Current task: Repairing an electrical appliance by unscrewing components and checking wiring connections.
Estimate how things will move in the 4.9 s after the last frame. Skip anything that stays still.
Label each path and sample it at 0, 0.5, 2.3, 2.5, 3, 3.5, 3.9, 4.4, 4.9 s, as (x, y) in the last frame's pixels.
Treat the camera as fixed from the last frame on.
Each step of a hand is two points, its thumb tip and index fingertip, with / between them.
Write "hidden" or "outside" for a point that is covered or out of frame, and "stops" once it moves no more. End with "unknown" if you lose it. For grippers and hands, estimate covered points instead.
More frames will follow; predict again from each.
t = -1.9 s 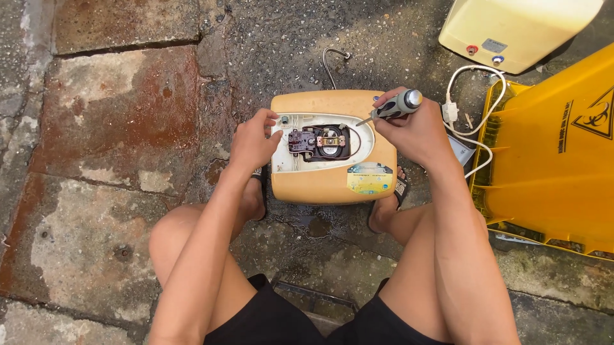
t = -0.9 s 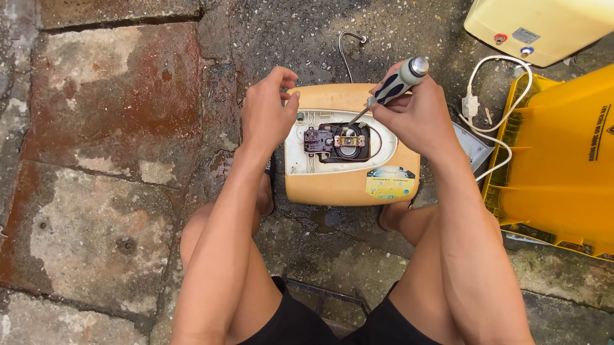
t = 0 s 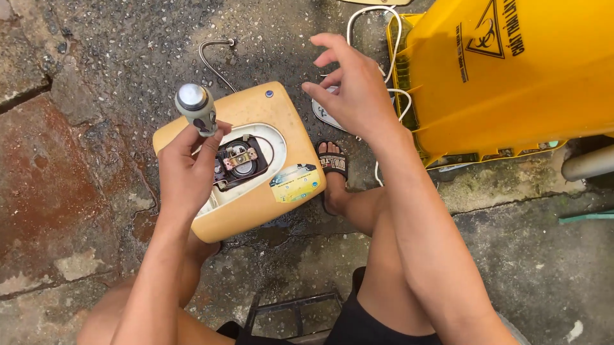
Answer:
grey and navy screwdriver: (200, 113) (78, 83) (118, 139) (124, 133) (130, 131) (108, 100) (46, 143) (154, 160) (145, 147)
left hand: (216, 133)/(226, 130) (133, 99)/(136, 93) (98, 141)/(107, 140) (100, 129)/(111, 131) (107, 130)/(111, 123) (130, 96)/(126, 94) (87, 150)/(87, 137) (193, 177)/(204, 171) (204, 174)/(186, 176)
right hand: (305, 87)/(311, 46) (366, 63)/(372, 50) (381, 129)/(385, 126) (386, 123)/(385, 124) (384, 124)/(383, 126) (372, 121)/(375, 125) (341, 127)/(345, 124) (200, 152)/(206, 141) (201, 131)/(205, 125)

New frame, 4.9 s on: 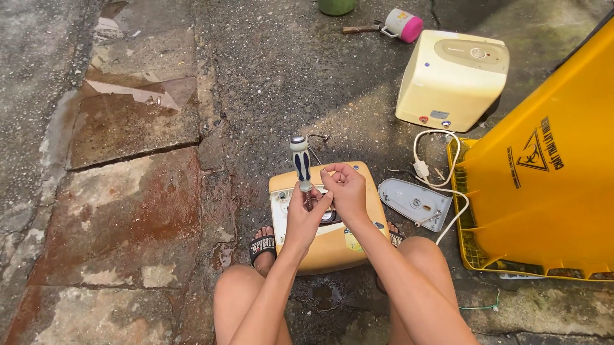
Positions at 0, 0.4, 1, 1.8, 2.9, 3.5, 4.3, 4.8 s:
grey and navy screwdriver: (303, 169) (292, 165) (268, 164) (272, 146) (271, 154) (267, 151) (274, 142) (252, 150)
small black three-pronged bracket: hidden hidden (314, 178) (323, 179) (312, 180) (318, 210) hidden hidden
left hand: (330, 192)/(317, 192) (328, 191)/(307, 188) (309, 180)/(291, 182) (319, 179)/(295, 171) (298, 182)/(279, 178) (286, 171)/(278, 176) (274, 164)/(283, 155) (262, 161)/(266, 153)
right hand: (325, 173)/(327, 171) (326, 168)/(329, 167) (327, 170)/(329, 167) (327, 175)/(322, 181) (321, 186)/(320, 184) (321, 211)/(321, 212) (316, 187)/(313, 181) (354, 169)/(352, 162)

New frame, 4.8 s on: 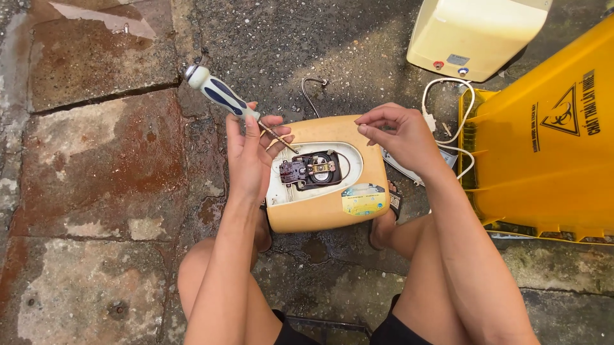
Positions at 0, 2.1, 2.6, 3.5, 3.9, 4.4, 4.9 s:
grey and navy screwdriver: (233, 103) hidden (246, 99) (232, 114) (224, 115) (225, 117) (231, 118)
small metal screw: hidden hidden hidden (311, 135) (303, 128) stops
right hand: (361, 130)/(359, 120) (435, 167)/(435, 171) (405, 122)/(407, 114) (314, 139)/(312, 129) (308, 139)/(303, 124) stops

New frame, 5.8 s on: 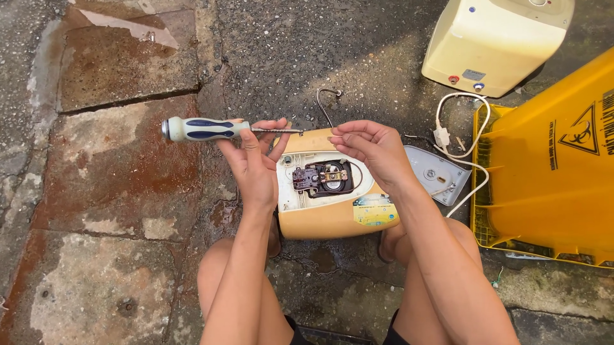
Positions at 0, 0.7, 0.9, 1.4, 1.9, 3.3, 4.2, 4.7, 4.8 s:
grey and navy screwdriver: (225, 129) (238, 129) (241, 129) (238, 130) (244, 131) (258, 131) stops
small metal screw: (301, 133) (319, 137) (323, 136) (321, 138) (322, 140) (330, 135) stops
left hand: (242, 132)/(238, 121) (247, 133)/(252, 123) (249, 133)/(252, 123) (247, 134)/(252, 123) (254, 135)/(257, 123) (261, 133)/(268, 126) (258, 133)/(266, 126) (265, 132)/(271, 123) (264, 132)/(271, 122)
right hand: (340, 139)/(336, 128) (321, 143)/(321, 130) (323, 141)/(324, 128) (322, 144)/(323, 133) (322, 145)/(322, 133) (332, 141)/(332, 128) (331, 142)/(331, 130) (335, 138)/(330, 134) (334, 135)/(328, 135)

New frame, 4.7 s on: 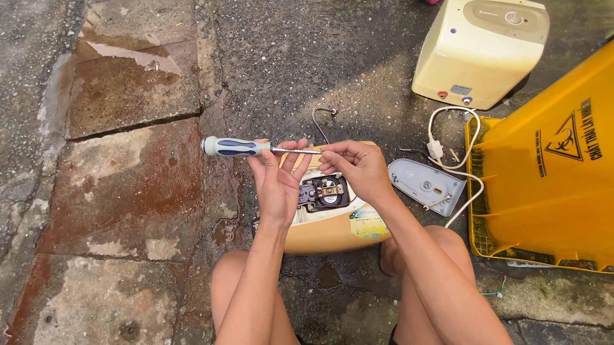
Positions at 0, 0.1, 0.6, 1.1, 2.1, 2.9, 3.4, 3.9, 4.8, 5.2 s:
grey and navy screwdriver: (252, 148) (252, 147) (252, 145) (308, 163) (323, 170) (325, 173) (324, 178) (317, 174) (323, 180) hidden
left hand: (261, 151)/(267, 142) (260, 151)/(266, 142) (267, 150)/(267, 142) (315, 176)/(313, 170) (327, 182)/(322, 183) (330, 187)/(326, 179) (319, 200)/(315, 189) stops
right hand: (326, 154)/(322, 150) (326, 151)/(320, 151) (342, 137)/(331, 134) (312, 169)/(309, 133) (323, 171)/(317, 162) (315, 173)/(336, 164) (330, 180)/(324, 169) (317, 173)/(330, 163) (320, 179)/(329, 167) (324, 188)/(327, 178)

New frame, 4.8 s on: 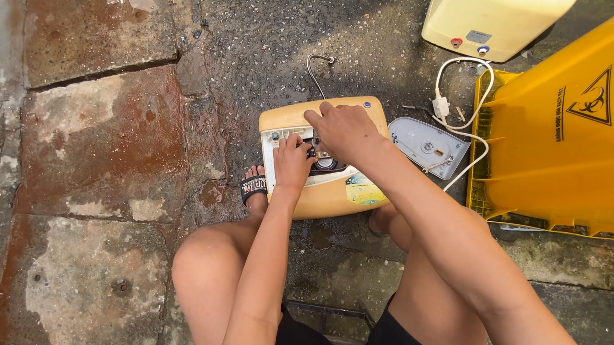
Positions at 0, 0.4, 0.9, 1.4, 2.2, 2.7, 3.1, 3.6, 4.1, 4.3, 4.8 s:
right hand: (314, 139)/(325, 125) (319, 150)/(322, 138) (314, 139)/(324, 127) (318, 135)/(320, 127) (311, 136)/(320, 128) (312, 142)/(318, 129) (312, 132)/(318, 125) (318, 134)/(322, 125) (307, 138)/(308, 132) (309, 140)/(306, 138) (313, 140)/(312, 137)

